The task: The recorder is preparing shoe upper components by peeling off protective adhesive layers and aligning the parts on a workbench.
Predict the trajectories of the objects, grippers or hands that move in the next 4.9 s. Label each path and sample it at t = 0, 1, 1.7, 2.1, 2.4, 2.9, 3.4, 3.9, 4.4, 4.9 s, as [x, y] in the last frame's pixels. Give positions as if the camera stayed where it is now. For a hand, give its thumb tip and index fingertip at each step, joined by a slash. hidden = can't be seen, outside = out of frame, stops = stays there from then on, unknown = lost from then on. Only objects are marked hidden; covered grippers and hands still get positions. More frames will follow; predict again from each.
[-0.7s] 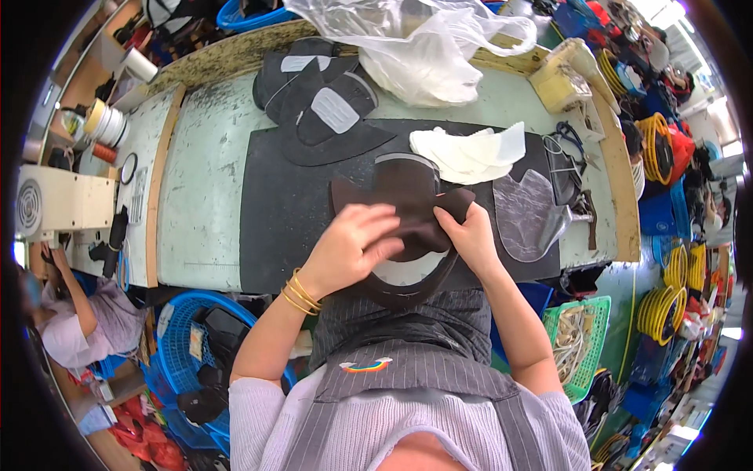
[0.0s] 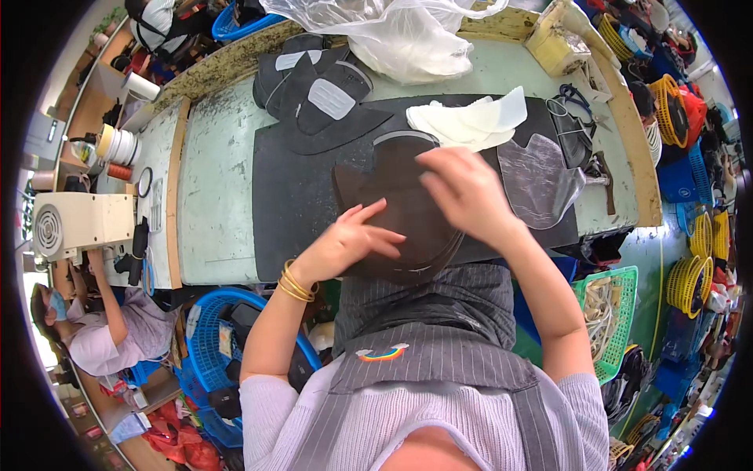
brown fabric lining piece: [398, 210] [415, 231] hidden hidden hidden hidden hidden hidden hidden hidden
black shoe upper with grey patch: [331, 107] [398, 171] [415, 201] stops
white crescent toe stiffener: [497, 114] [511, 115] [431, 239] [419, 250] [425, 247] [391, 240] [383, 239] stops
brown adhesive-backed lining piece: [538, 180] [538, 180] [538, 180] [538, 180] [538, 180] [545, 187] [499, 199] [406, 196] [413, 193] [427, 215]
clear backing film: [538, 180] [538, 180] [538, 180] [538, 180] [538, 180] [545, 187] [496, 195] [456, 198] [453, 200] [478, 219]
left hand: [376, 244]/[389, 247] [350, 149]/[340, 132] [406, 237]/[393, 222] [393, 244]/[379, 232] [393, 243]/[381, 229] [472, 267]/[464, 242] [476, 231]/[491, 220] [456, 228]/[466, 210] [460, 228]/[465, 220] [471, 247]/[459, 257]
right hand: [432, 187]/[430, 165] [497, 143]/[497, 137] [458, 227]/[463, 223] [448, 240]/[455, 236] [449, 242]/[463, 230] [533, 214]/[535, 214] [496, 230]/[497, 213] [480, 233]/[468, 212] [484, 224]/[482, 215] [488, 209]/[487, 216]

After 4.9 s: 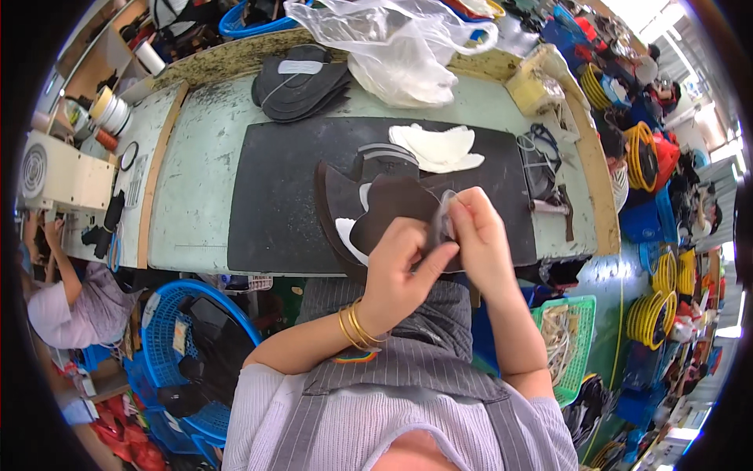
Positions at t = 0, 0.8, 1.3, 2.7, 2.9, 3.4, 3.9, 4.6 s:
black shoe upper with grey patch: [355, 198] [355, 198] [355, 198] [355, 198] [355, 198] [355, 198] [355, 198] [384, 154]
brown adhesive-backed lining piece: [398, 210] [444, 291] [413, 257] [389, 214] [391, 210] [390, 216] [393, 206] [391, 218]
left hand: [437, 238]/[425, 247] [464, 349]/[465, 327] [364, 229]/[381, 216] [364, 250]/[380, 218] [351, 240]/[371, 219] [366, 241]/[371, 233] [349, 183]/[362, 177] [374, 204]/[362, 164]
right hand: [454, 209]/[452, 216] [504, 276]/[453, 273] [470, 242]/[436, 233] [444, 214]/[449, 214] [456, 206]/[465, 202] [425, 265]/[418, 223] [367, 296]/[346, 253] [440, 163]/[449, 130]

